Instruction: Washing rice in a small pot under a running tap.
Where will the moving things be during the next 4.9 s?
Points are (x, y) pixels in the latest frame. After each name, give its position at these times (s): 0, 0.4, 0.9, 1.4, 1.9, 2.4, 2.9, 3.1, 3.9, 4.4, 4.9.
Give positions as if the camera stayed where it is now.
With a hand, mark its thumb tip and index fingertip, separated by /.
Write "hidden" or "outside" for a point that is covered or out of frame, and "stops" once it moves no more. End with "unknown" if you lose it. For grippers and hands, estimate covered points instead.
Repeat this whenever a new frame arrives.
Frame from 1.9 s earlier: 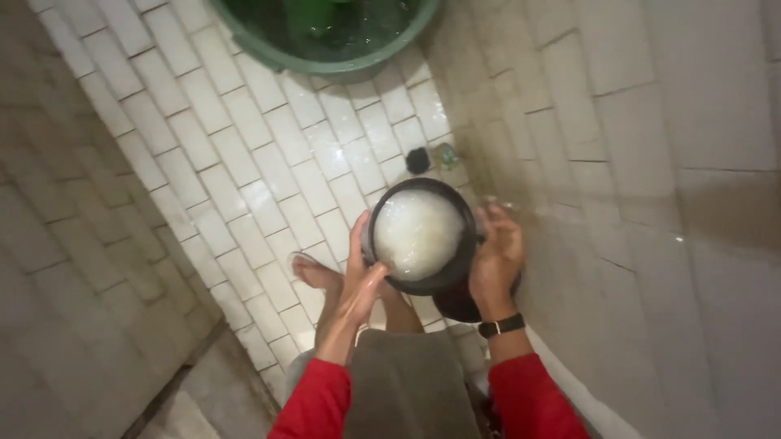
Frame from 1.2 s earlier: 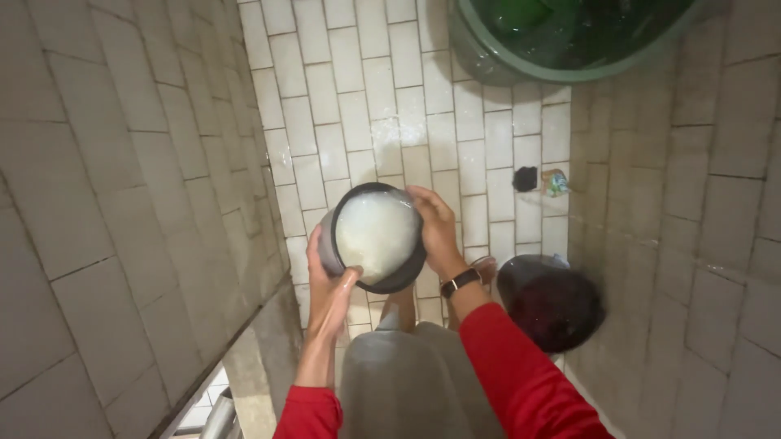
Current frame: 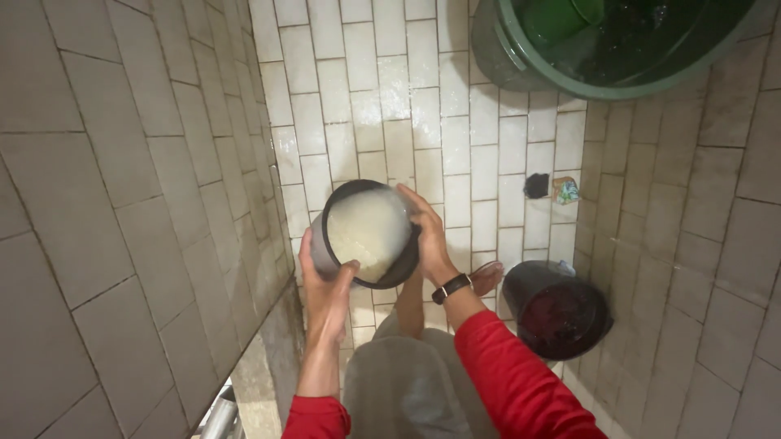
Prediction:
small metal pot of rice: (367, 234) (364, 231) (369, 226) (369, 222) (371, 220) (371, 219) (373, 216) (375, 216) (634, 286) (710, 302) (690, 306)
left hand: (355, 264)/(310, 229) (356, 252)/(309, 226) (319, 239)/(311, 219) (309, 235)/(313, 215) (311, 237)/(317, 214) (309, 236)/(317, 213) (310, 236)/(320, 212) (313, 236)/(322, 212) (601, 297)/(580, 249) (670, 310)/(660, 258) (651, 317)/(639, 265)
right hand: (416, 216)/(398, 187) (410, 215)/(392, 190) (414, 209)/(395, 184) (414, 204)/(396, 179) (417, 205)/(400, 176) (417, 201)/(398, 175) (418, 200)/(400, 174) (420, 200)/(399, 175) (676, 300)/(688, 274) (667, 320)/(675, 276) (624, 292)/(624, 286)

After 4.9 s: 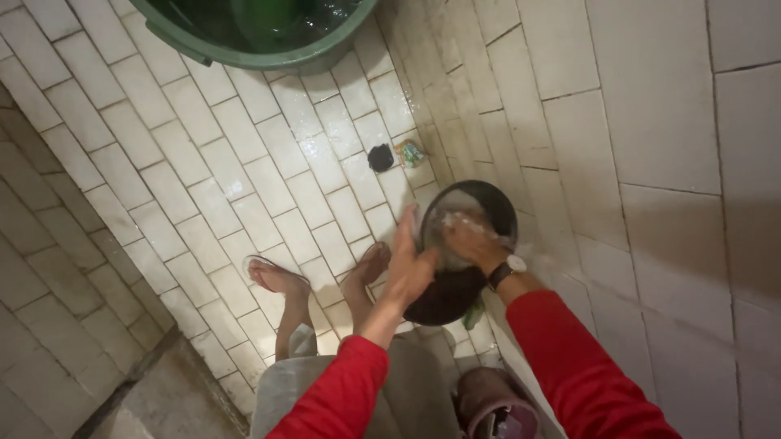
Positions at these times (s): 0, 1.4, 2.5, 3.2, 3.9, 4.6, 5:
small metal pot of rice: (465, 228) (452, 217) (455, 217) (451, 210) (450, 201) (456, 204) (465, 192)
left hand: (433, 252)/(411, 205) (420, 237)/(401, 183) (418, 243)/(401, 188) (419, 242)/(400, 183) (417, 235)/(395, 176) (422, 243)/(402, 177) (428, 233)/(406, 166)
right hand: (440, 233)/(445, 227) (436, 222)/(432, 210) (445, 182)/(440, 183) (433, 213)/(428, 199) (415, 192)/(425, 192) (434, 195)/(420, 203) (437, 165)/(433, 177)

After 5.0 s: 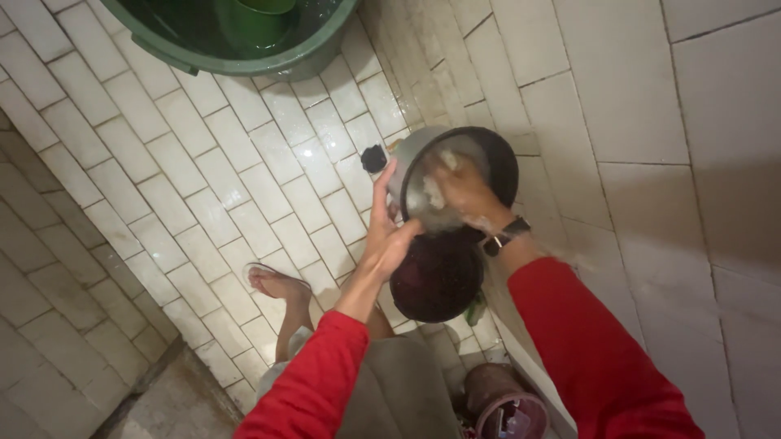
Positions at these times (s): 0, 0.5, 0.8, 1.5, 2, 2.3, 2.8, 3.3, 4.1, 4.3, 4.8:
small metal pot of rice: (453, 182) (445, 181) (446, 183) (436, 187) (432, 191) (434, 190) (435, 196) (427, 189) (340, 232) (279, 252) (132, 283)
left hand: (417, 225)/(392, 159) (416, 224)/(389, 160) (417, 227)/(390, 162) (410, 227)/(381, 167) (409, 230)/(382, 169) (412, 231)/(384, 172) (409, 237)/(381, 179) (401, 236)/(370, 174) (314, 272)/(282, 224) (250, 284)/(214, 253) (99, 322)/(52, 303)
right hand: (425, 157)/(423, 170) (452, 163)/(449, 161) (462, 162)/(466, 176) (438, 181)/(432, 176) (438, 203)/(425, 184) (470, 183)/(446, 178) (439, 198)/(432, 183) (429, 209)/(422, 210) (382, 230)/(383, 206) (320, 245)/(318, 221) (195, 264)/(189, 249)

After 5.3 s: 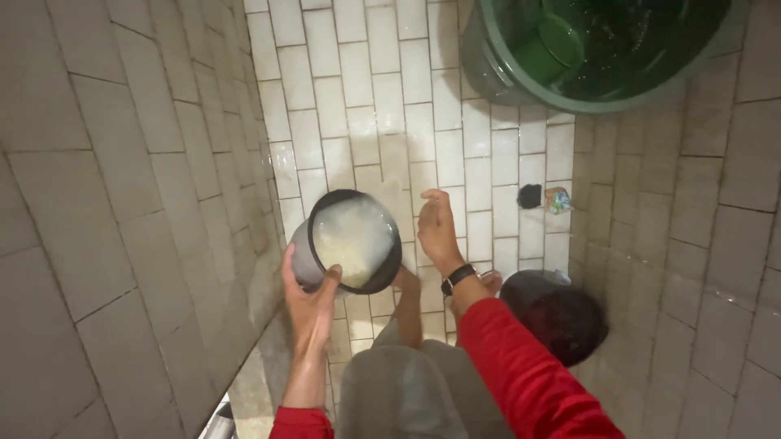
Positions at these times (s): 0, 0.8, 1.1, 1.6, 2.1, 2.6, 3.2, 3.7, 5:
small metal pot of rice: (348, 241) (348, 222) (348, 220) (348, 218) (350, 216) (354, 213) (361, 210) (556, 247) (691, 279)
left hand: (336, 267)/(294, 243) (327, 237)/(295, 218) (306, 234)/(293, 215) (302, 233)/(293, 212) (304, 229)/(294, 210) (307, 228)/(298, 208) (323, 235)/(309, 211) (521, 262)/(505, 216) (647, 297)/(635, 239)
right hand: (426, 207)/(420, 200) (396, 196)/(376, 181) (396, 195)/(377, 180) (395, 191)/(375, 180) (395, 195)/(377, 177) (398, 196)/(379, 174) (407, 196)/(388, 174) (593, 262)/(605, 227) (633, 281)/(633, 264)

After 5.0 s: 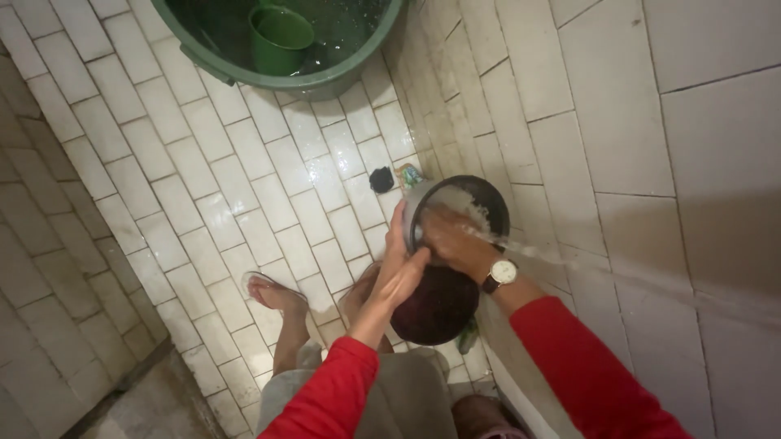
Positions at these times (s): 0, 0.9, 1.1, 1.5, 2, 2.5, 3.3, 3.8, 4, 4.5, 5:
small metal pot of rice: (455, 222) (451, 218) (445, 212) (447, 213) (438, 217) (442, 207) (443, 209) (436, 210) (436, 210) (435, 209) (435, 215)
left hand: (424, 252)/(400, 200) (421, 244)/(398, 189) (416, 245)/(392, 191) (416, 243)/(396, 185) (411, 244)/(395, 186) (413, 237)/(396, 181) (412, 240)/(392, 184) (409, 241)/(387, 186) (408, 241)/(386, 187) (406, 240)/(384, 187) (408, 250)/(393, 191)
right hand: (429, 239)/(428, 223) (434, 195)/(430, 205) (445, 195)/(435, 196) (438, 216)/(420, 211) (440, 243)/(424, 236) (410, 223)/(425, 190) (433, 188)/(428, 204) (438, 199)/(434, 194) (447, 197)/(444, 196) (421, 203)/(422, 196) (425, 218)/(421, 202)

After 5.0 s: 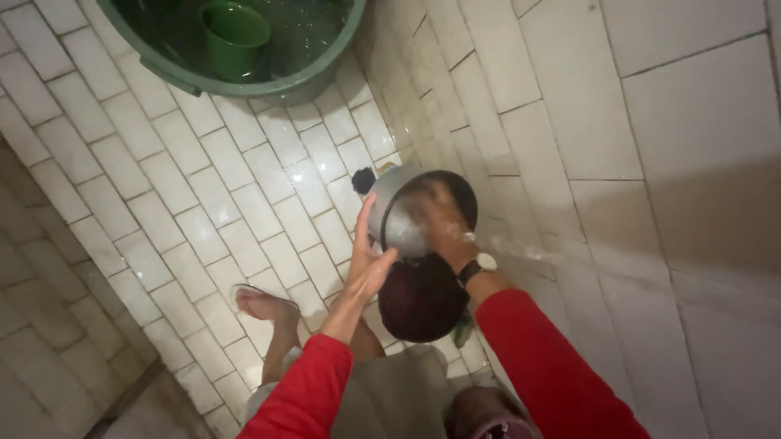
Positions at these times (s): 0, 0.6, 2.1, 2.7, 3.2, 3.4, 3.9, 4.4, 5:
small metal pot of rice: (421, 212) (421, 201) (263, 266) (150, 280) (93, 286) (120, 280) (103, 276) (105, 272) (106, 270)
left hand: (395, 249)/(376, 190) (392, 244)/(372, 180) (236, 297)/(199, 266) (112, 316)/(57, 300) (87, 312)/(36, 299) (89, 310)/(37, 296) (54, 303)/(34, 291) (27, 308)/(36, 289) (32, 303)/(35, 283)
right hand: (413, 214)/(409, 198) (410, 223)/(412, 227) (310, 219)/(295, 217) (213, 218)/(210, 222) (224, 239)/(222, 215) (185, 249)/(179, 230) (161, 258)/(149, 222) (164, 257)/(153, 221) (167, 253)/(154, 218)

